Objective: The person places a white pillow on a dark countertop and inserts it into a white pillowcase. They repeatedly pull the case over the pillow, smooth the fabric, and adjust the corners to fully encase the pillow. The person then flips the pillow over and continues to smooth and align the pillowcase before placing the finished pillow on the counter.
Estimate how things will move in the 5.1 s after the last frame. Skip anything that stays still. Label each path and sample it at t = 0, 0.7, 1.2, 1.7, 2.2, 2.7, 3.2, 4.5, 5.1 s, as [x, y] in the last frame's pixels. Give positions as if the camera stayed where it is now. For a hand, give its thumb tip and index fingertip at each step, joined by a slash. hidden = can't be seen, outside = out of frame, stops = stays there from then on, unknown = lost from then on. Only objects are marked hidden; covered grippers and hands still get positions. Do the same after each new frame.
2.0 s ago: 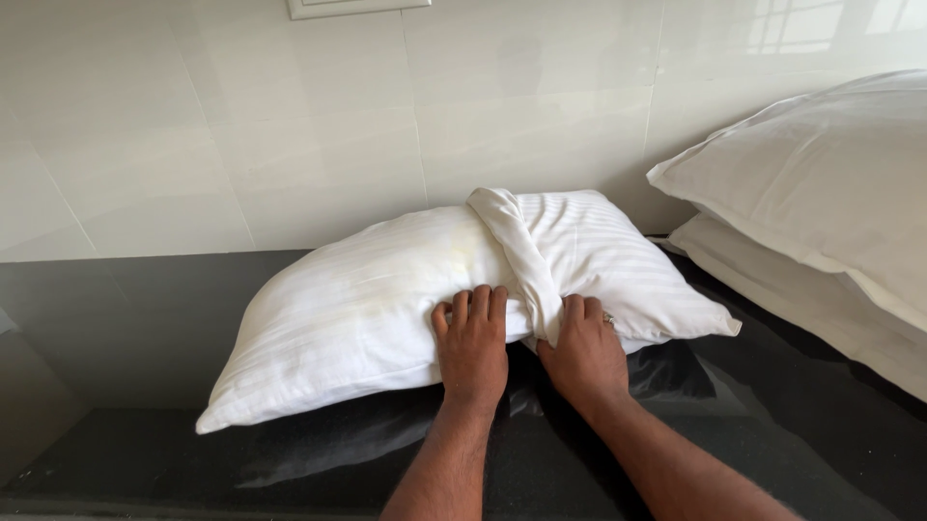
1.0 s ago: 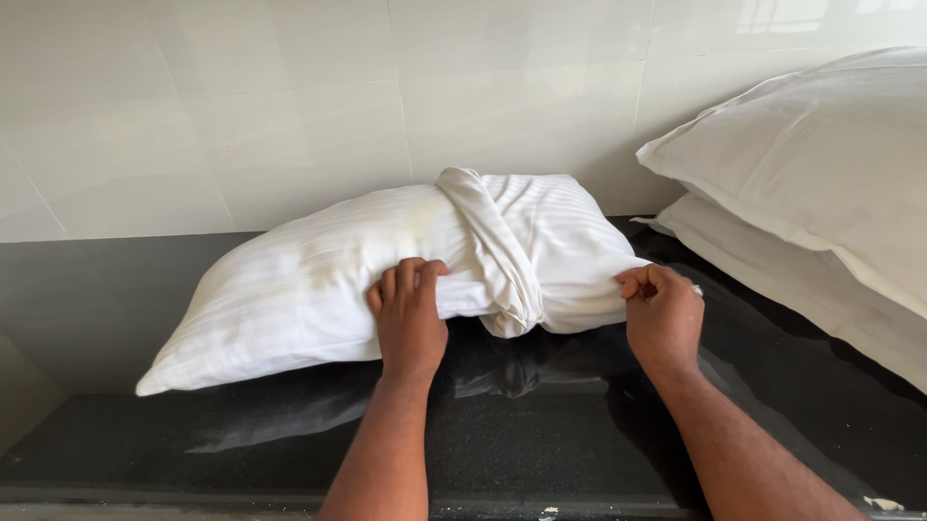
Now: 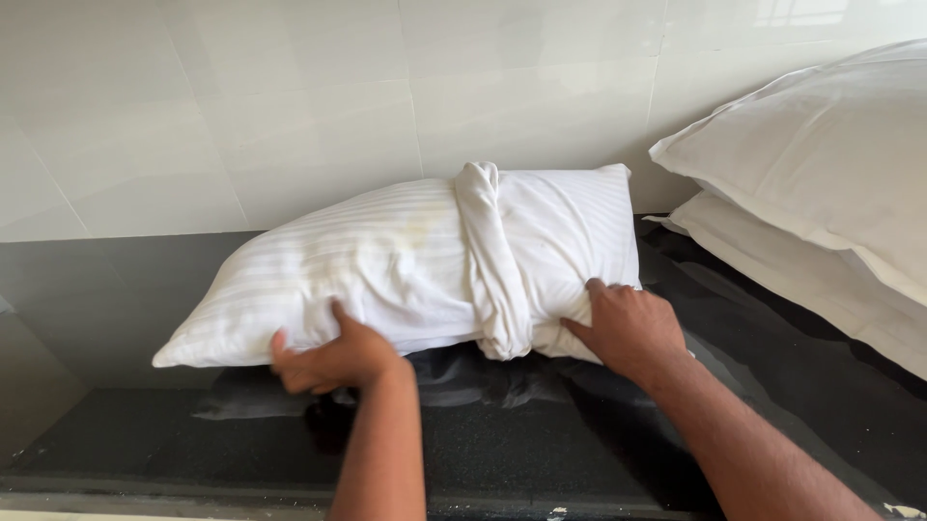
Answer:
white striped pillow: [406, 263] [455, 222] [482, 156] [520, 158] [524, 171] [497, 168] [503, 165] stops
white pillowcase: [550, 253] [593, 285] [561, 279] [567, 282] [556, 304] [549, 306] [553, 307] [528, 294] [540, 274]
left hand: [338, 302]/[283, 332] [376, 234]/[372, 223] [486, 251]/[452, 193] [512, 278]/[459, 220] [509, 279]/[456, 215] [526, 275]/[472, 198] [516, 273]/[470, 199] [468, 260]/[451, 242] [420, 265]/[437, 228]
right hand: [559, 328]/[600, 301] [515, 401]/[559, 401] [401, 341]/[411, 348] [603, 236]/[615, 206] [598, 257]/[661, 225] [582, 249]/[566, 157] [574, 246]/[579, 174] [590, 244]/[597, 214] [638, 211]/[601, 172]

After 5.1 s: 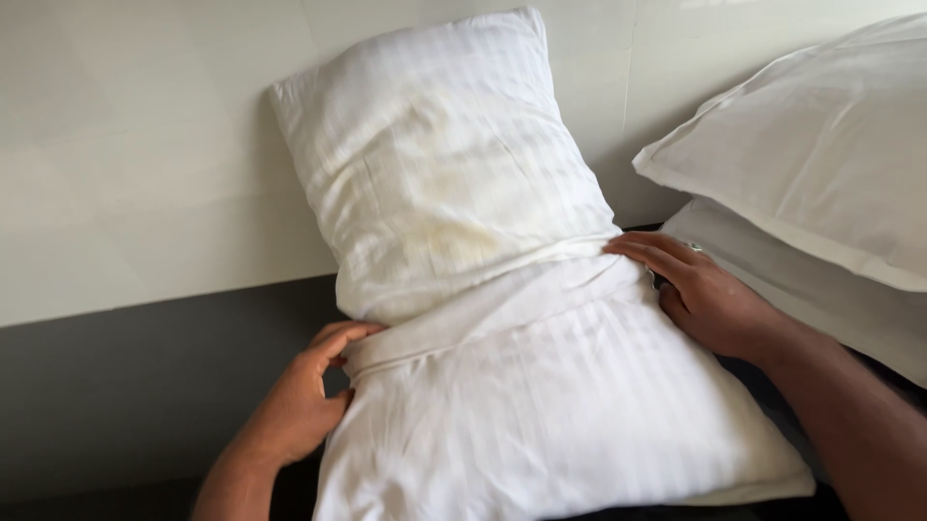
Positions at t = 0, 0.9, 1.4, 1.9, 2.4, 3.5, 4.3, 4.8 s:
white striped pillow: [471, 224] [464, 254] [471, 247] [472, 258] [476, 266] [480, 277] [479, 282] [468, 279]
white pillowcase: [536, 391] [526, 419] [536, 416] [539, 432] [554, 449] [557, 465] [558, 483] [557, 478]
left hand: [362, 391]/[383, 328] [368, 401]/[355, 365] [359, 393]/[342, 387] [345, 402]/[337, 369] [460, 454]/[414, 344] [449, 451]/[439, 395] [465, 445]/[439, 394] [443, 386]/[438, 410]
right hand: [660, 286]/[603, 232] [627, 324]/[627, 284] [645, 317]/[648, 290] [677, 321]/[655, 276] [627, 378]/[603, 277] [643, 379]/[598, 314] [592, 420]/[561, 341] [597, 378]/[584, 358]

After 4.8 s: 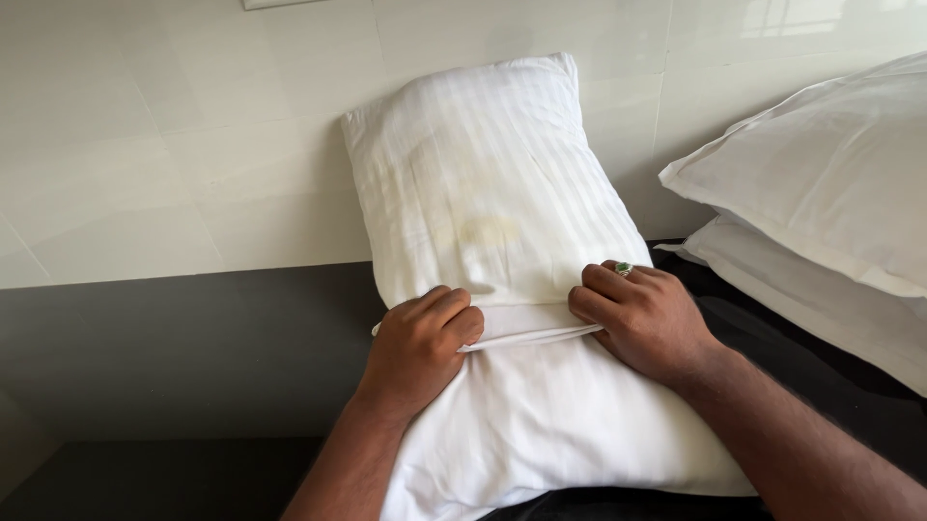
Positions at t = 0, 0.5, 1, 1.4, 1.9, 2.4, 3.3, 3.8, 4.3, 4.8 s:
white striped pillow: [492, 239] [498, 254] [506, 257] [511, 249] [508, 250] [513, 253] [504, 248] [500, 252] [497, 258] [498, 249]
left hand: [467, 321]/[461, 334] [381, 363]/[403, 345] [403, 369]/[407, 343] [397, 363]/[399, 356] [398, 375]/[394, 362] [393, 380]/[398, 340] [397, 370]/[400, 352] [371, 377]/[357, 380] [368, 413]/[374, 371] [385, 391]/[382, 351]
right hand: [592, 329]/[581, 308] [657, 345]/[617, 303] [656, 345]/[642, 299] [664, 347]/[653, 308] [682, 341]/[679, 318] [690, 342]/[676, 303] [693, 332]/[685, 307] [674, 339]/[676, 325] [673, 370]/[654, 311] [665, 352]/[654, 320]

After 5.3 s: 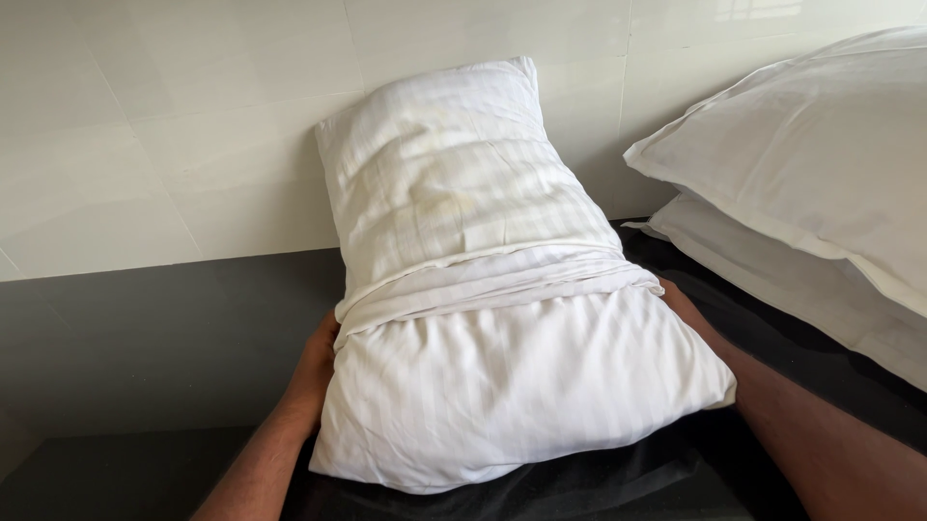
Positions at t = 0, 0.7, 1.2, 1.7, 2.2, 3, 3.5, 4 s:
white striped pillow: [471, 217] [474, 251] [470, 252] [472, 256] [476, 257] [477, 262] [483, 261] [492, 259]
white pillowcase: [514, 355] [524, 389] [521, 392] [515, 403] [517, 404] [504, 417] [501, 400] [506, 408]
left hand: [370, 349]/[362, 316] [324, 338]/[323, 309] [400, 385]/[387, 324] [396, 346]/[367, 339] [389, 370]/[404, 333] [398, 361]/[412, 338] [232, 417]/[248, 366] unknown
right hand: [621, 312]/[610, 286] [651, 318]/[635, 263] [617, 346]/[610, 281] [614, 335]/[601, 292] [584, 387]/[565, 291] [560, 374]/[552, 321] [542, 374]/[538, 305] [553, 383]/[546, 310]

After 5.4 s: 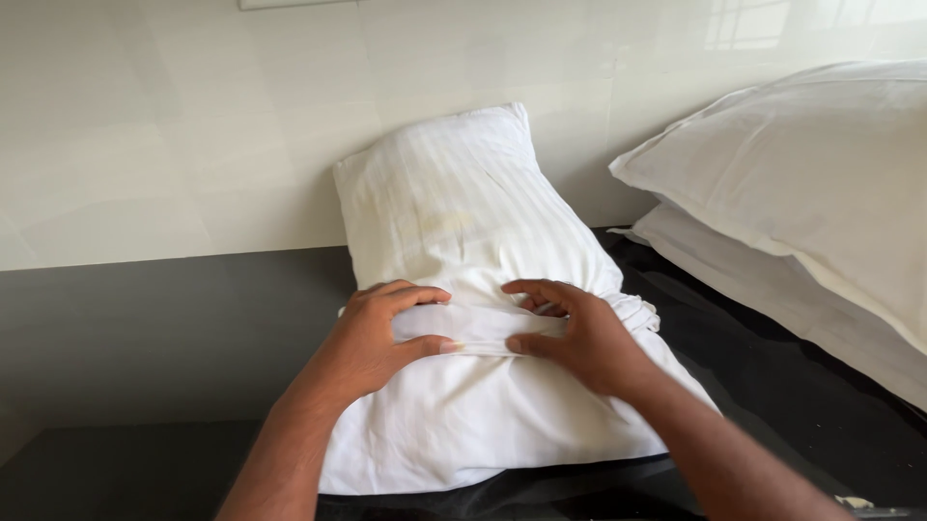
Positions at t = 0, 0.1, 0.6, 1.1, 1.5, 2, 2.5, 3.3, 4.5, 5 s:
white pillowcase: [492, 394] [499, 396] [499, 407] [490, 404] [513, 397] [513, 391] [495, 365] [509, 363] [513, 366] [505, 375]
left hand: [457, 348]/[448, 301] [463, 356]/[450, 308] [440, 362]/[437, 365] [400, 386]/[402, 357] [353, 378]/[391, 345] [367, 371]/[376, 337] [383, 345]/[372, 328] [391, 343]/[389, 310] [423, 345]/[421, 337] [420, 343]/[438, 316]
right hand: [507, 337]/[511, 299] [504, 353]/[504, 305] [520, 375]/[505, 338] [539, 379]/[533, 345] [606, 356]/[585, 322] [626, 355]/[596, 320] [603, 331]/[585, 295] [613, 331]/[603, 291] [481, 364]/[474, 330] [557, 348]/[576, 289]

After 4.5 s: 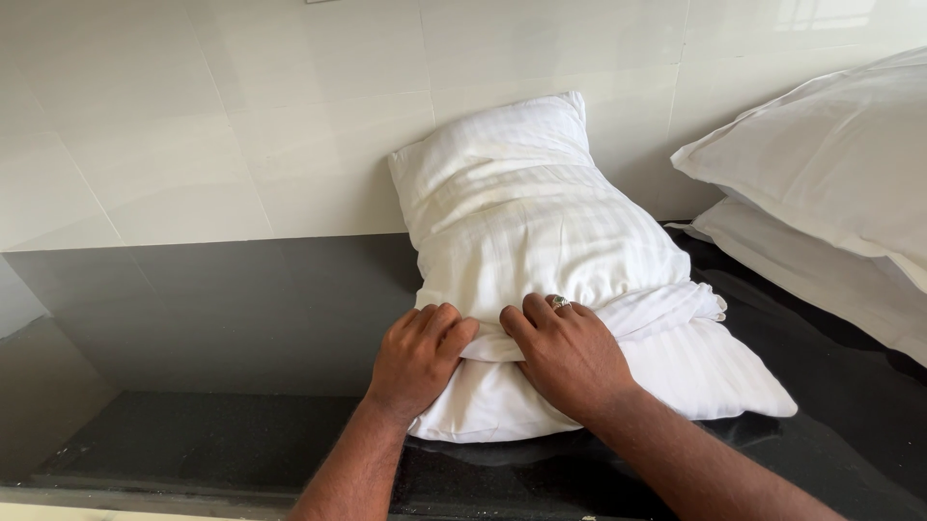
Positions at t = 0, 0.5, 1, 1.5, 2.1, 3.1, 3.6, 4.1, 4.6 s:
left hand: [467, 336]/[466, 328] [464, 333]/[483, 307] [457, 343]/[452, 306] [421, 351]/[448, 306] [428, 362]/[428, 315] [429, 366]/[429, 319] [435, 352]/[428, 330] [430, 341]/[415, 334] [425, 373]/[422, 330]
right hand: [525, 358]/[519, 323] [605, 346]/[627, 286] [675, 367]/[653, 297] [662, 348]/[671, 306] [722, 331]/[696, 298] [707, 346]/[693, 296] [689, 340]/[692, 313] [702, 329]/[698, 307] [722, 346]/[701, 256]

